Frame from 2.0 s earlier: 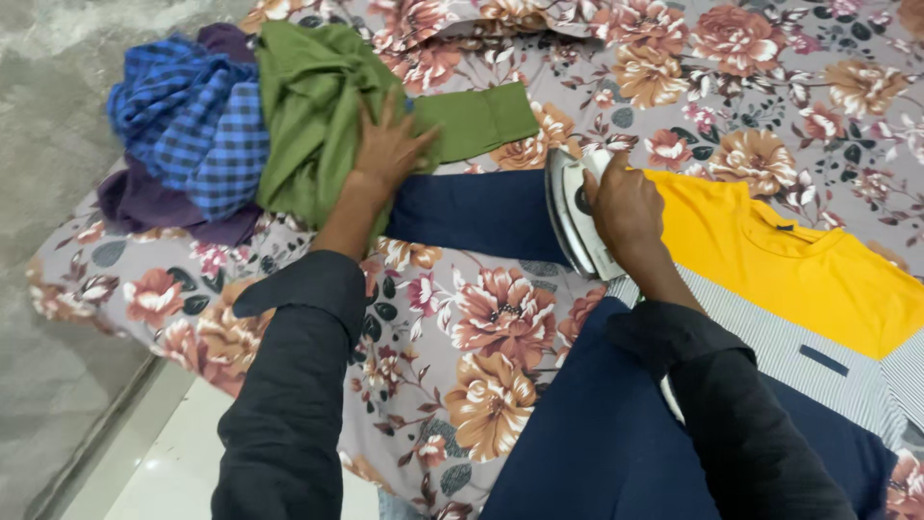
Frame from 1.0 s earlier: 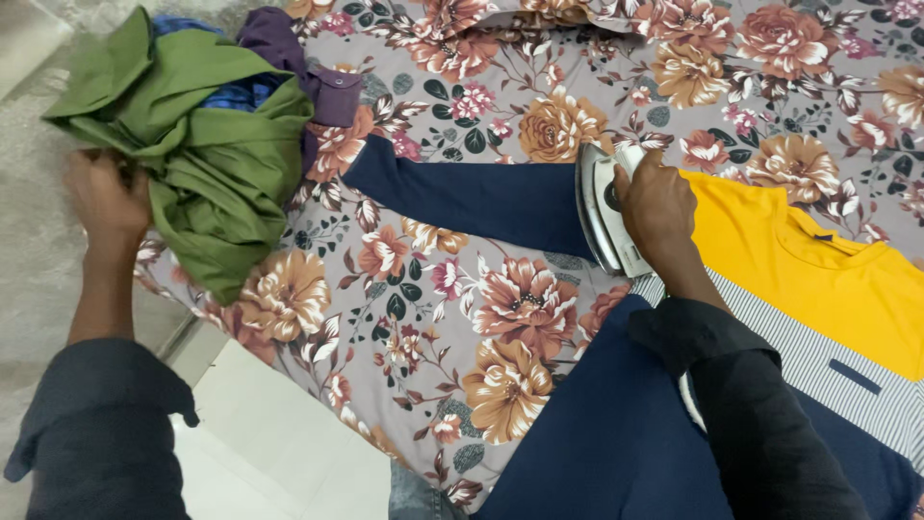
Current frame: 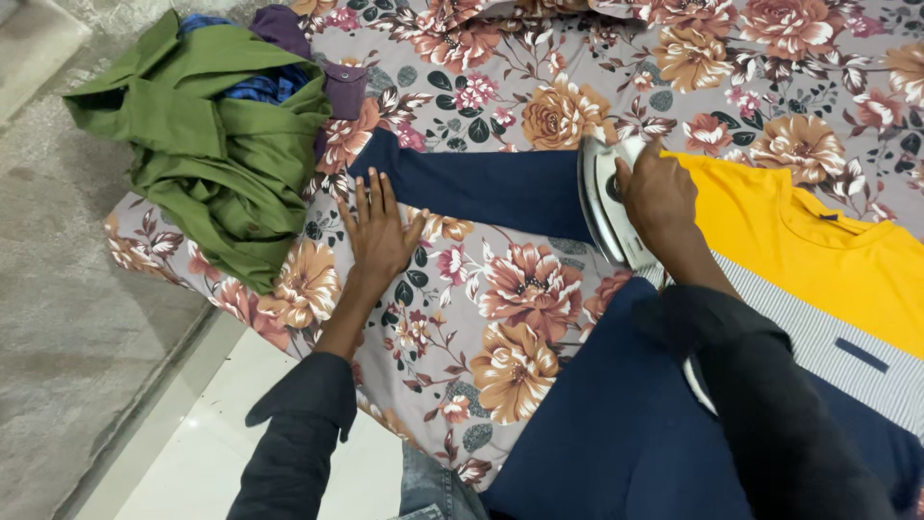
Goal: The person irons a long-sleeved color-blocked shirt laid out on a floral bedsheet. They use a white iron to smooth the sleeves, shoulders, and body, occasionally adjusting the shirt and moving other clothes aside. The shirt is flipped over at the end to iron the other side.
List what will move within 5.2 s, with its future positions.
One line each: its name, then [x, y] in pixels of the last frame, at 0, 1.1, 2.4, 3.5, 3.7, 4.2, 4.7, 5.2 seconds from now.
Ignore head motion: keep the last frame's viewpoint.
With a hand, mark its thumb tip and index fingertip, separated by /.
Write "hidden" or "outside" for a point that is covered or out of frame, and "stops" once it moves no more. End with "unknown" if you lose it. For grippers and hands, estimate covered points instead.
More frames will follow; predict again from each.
white iron: [615, 202] [616, 210] [528, 217] [778, 160] [607, 183] [528, 195] [516, 200] [489, 193]
left hand: [426, 211]/[381, 175] [418, 191]/[379, 153] [447, 212]/[402, 172] [523, 274]/[516, 235] [511, 274]/[504, 244] [504, 269]/[494, 251] [497, 269]/[492, 252] [497, 274]/[495, 259]
right hand: [617, 164]/[658, 148] [620, 171]/[656, 174] [522, 184]/[552, 171] [756, 170]/[795, 118] [607, 173]/[627, 125] [521, 176]/[539, 150] [504, 175]/[531, 157] [471, 171]/[499, 153]

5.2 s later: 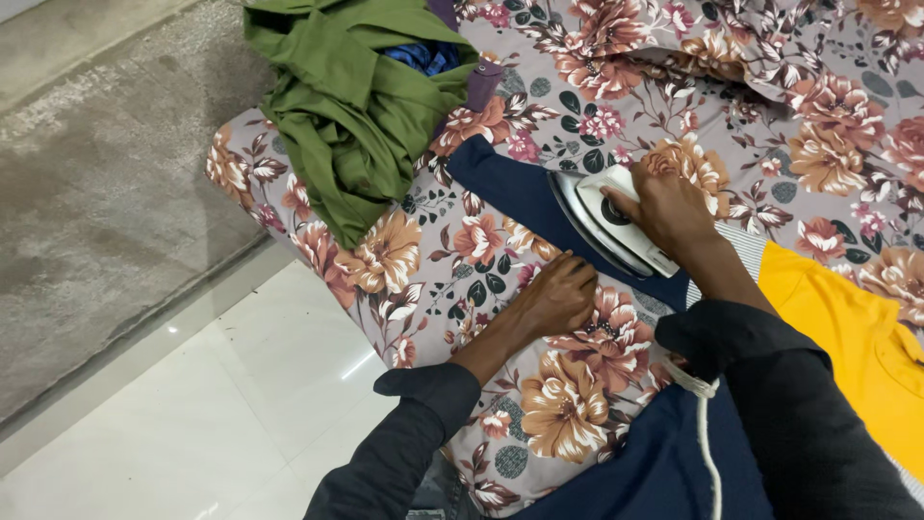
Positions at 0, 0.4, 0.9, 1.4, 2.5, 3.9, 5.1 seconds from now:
white iron: [614, 220] [607, 224] [604, 222] [608, 221] [579, 211] [520, 190] [549, 231]
left hand: [587, 300]/[588, 284] [590, 290]/[592, 283] [480, 145]/[466, 139] [461, 130]/[457, 112] [496, 191]/[485, 157] [455, 188]/[446, 151] [472, 140]/[477, 131]
right hand: [605, 193]/[637, 184] [601, 195]/[635, 183] [604, 196]/[633, 175] [606, 196]/[637, 185] [574, 184]/[607, 171] [512, 166]/[543, 146] [548, 216]/[582, 207]

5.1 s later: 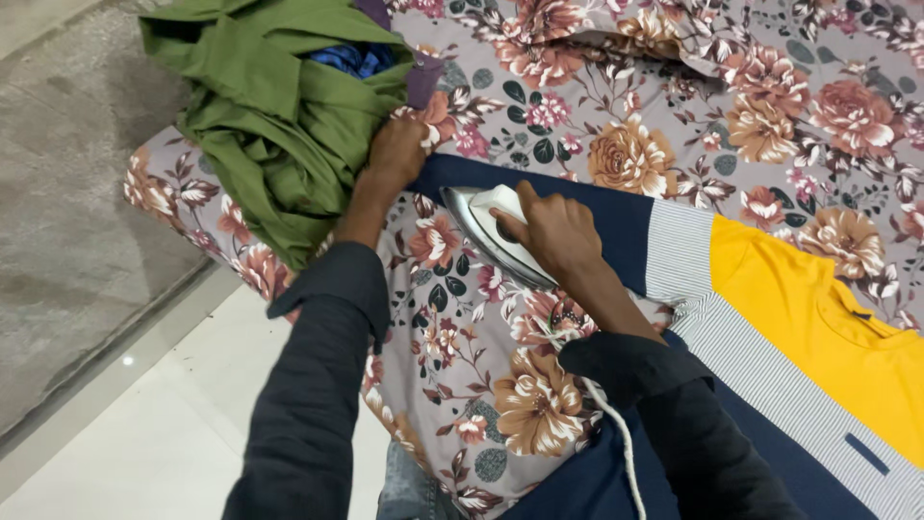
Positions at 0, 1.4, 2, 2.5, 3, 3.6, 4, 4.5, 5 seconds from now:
white iron: [500, 231] [491, 208] [531, 251] outside outside outside outside outside outside
left hand: [419, 140]/[423, 131] [413, 176]/[411, 149] [422, 171]/[416, 146] [443, 182]/[441, 153] [560, 487]/[551, 449] [544, 492]/[540, 480] [601, 512]/[606, 463] [594, 512]/[594, 459] [595, 513]/[595, 460]
right hand: [496, 216]/[530, 204] [490, 182]/[519, 167] [531, 208]/[562, 201] outside unknown

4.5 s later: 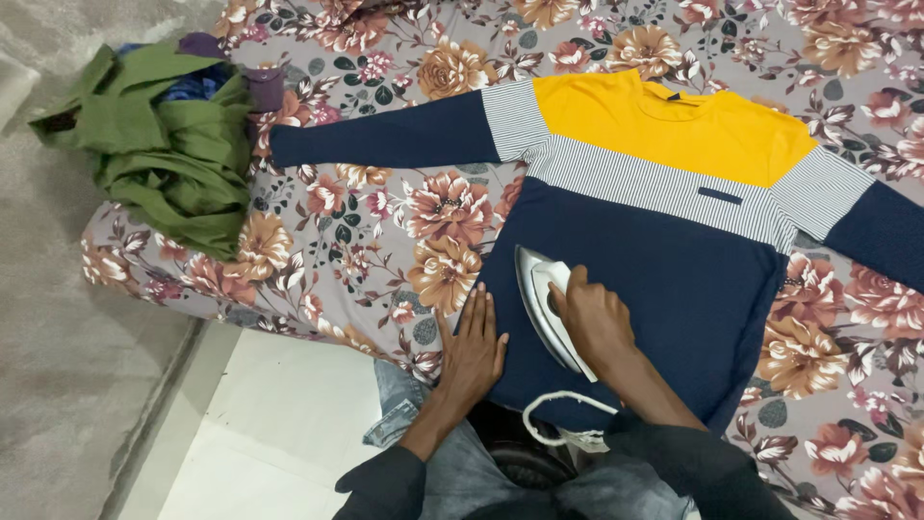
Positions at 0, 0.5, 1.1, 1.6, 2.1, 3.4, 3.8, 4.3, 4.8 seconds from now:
white iron: [552, 308] [572, 312] [601, 290] [628, 297] [610, 287] [704, 340] [900, 388] outside outside
left hand: [504, 334]/[486, 295] [504, 333]/[485, 295] [501, 335]/[485, 295] [502, 337]/[487, 296] [549, 256]/[540, 218] [526, 247]/[513, 210] [592, 297]/[583, 261] outside outside
right hand: [548, 284]/[576, 291] [571, 285]/[597, 296] [601, 266]/[626, 279] [630, 275]/[659, 286] [611, 270]/[636, 276] [714, 312]/[740, 321] [907, 418]/outside outside [893, 417]/[875, 410]

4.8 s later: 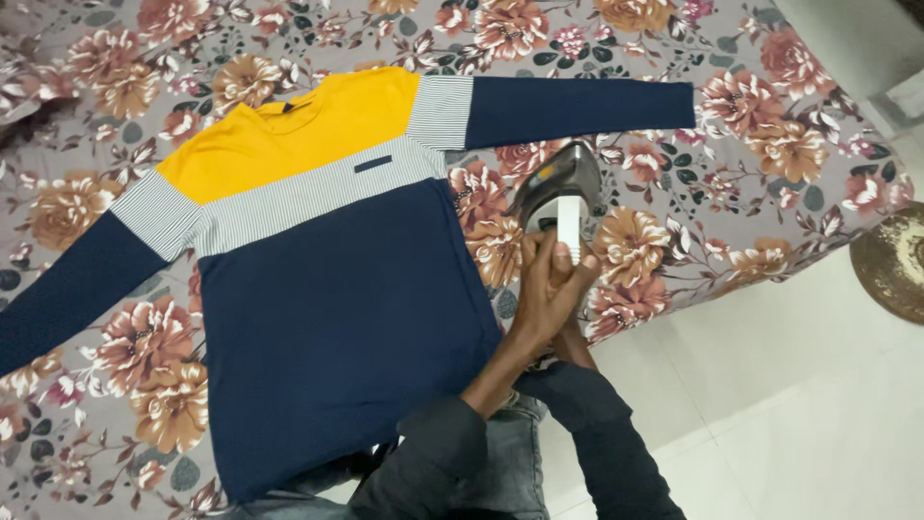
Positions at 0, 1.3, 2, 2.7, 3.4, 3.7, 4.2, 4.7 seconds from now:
white iron: [560, 199] [550, 200] [541, 213] [540, 215] [553, 211] [560, 200] [550, 200] [547, 194]
left hand: [593, 263]/[574, 237] [587, 266]/[560, 231] [522, 381]/[517, 369] [591, 255]/[553, 237] [579, 247]/[556, 237] [592, 248]/[561, 225] [579, 256]/[550, 226] [577, 265]/[541, 228]
right hand: [543, 265]/[540, 265] [559, 252]/[542, 256] [536, 257]/[543, 253] [544, 272]/[537, 259] [540, 277]/[534, 271] [547, 255]/[544, 251] [540, 249]/[553, 242] [536, 256]/[558, 233]

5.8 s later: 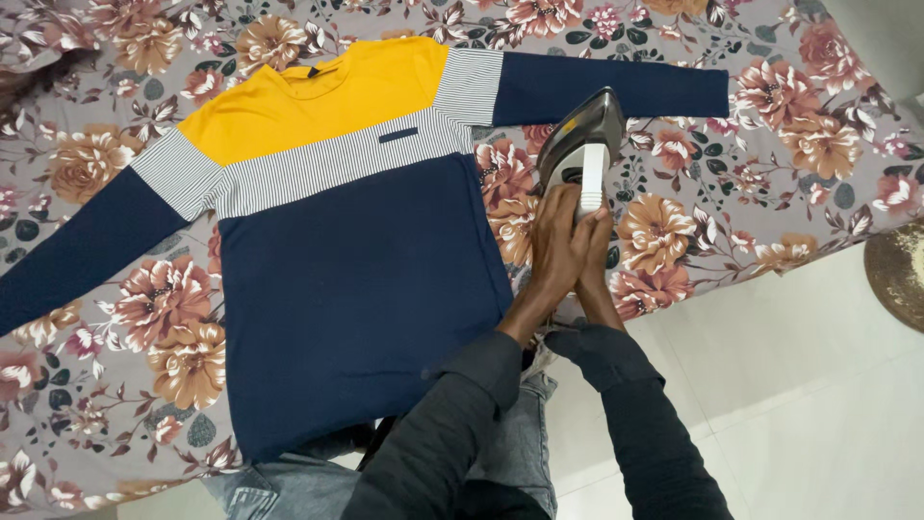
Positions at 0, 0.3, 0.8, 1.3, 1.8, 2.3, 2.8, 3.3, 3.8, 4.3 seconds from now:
white iron: [582, 152] [573, 169] [573, 163] [575, 158] [591, 156] stops
navy, yellow and striped long-sleeved shirt: [355, 246] [355, 246] [355, 246] [355, 246] [355, 246] [378, 228] [386, 230] [389, 222] [377, 225] [379, 228]
left hand: [596, 212]/[585, 191] [584, 229]/[574, 207] [592, 226]/[572, 192] [595, 230]/[565, 185] [400, 223]/[398, 218] [222, 147]/[209, 134] [206, 158]/[184, 150] [215, 141]/[197, 126] [201, 154]/[176, 150] [209, 155]/[210, 156]
right hand: [579, 213]/[579, 209] [576, 224]/[565, 222] [571, 211]/[561, 206] [558, 212]/[578, 188] [547, 249]/[555, 247] [459, 87]/[459, 84] [483, 64]/[487, 38] [487, 62]/[489, 55] [484, 75]/[511, 61] [486, 98]/[487, 81]

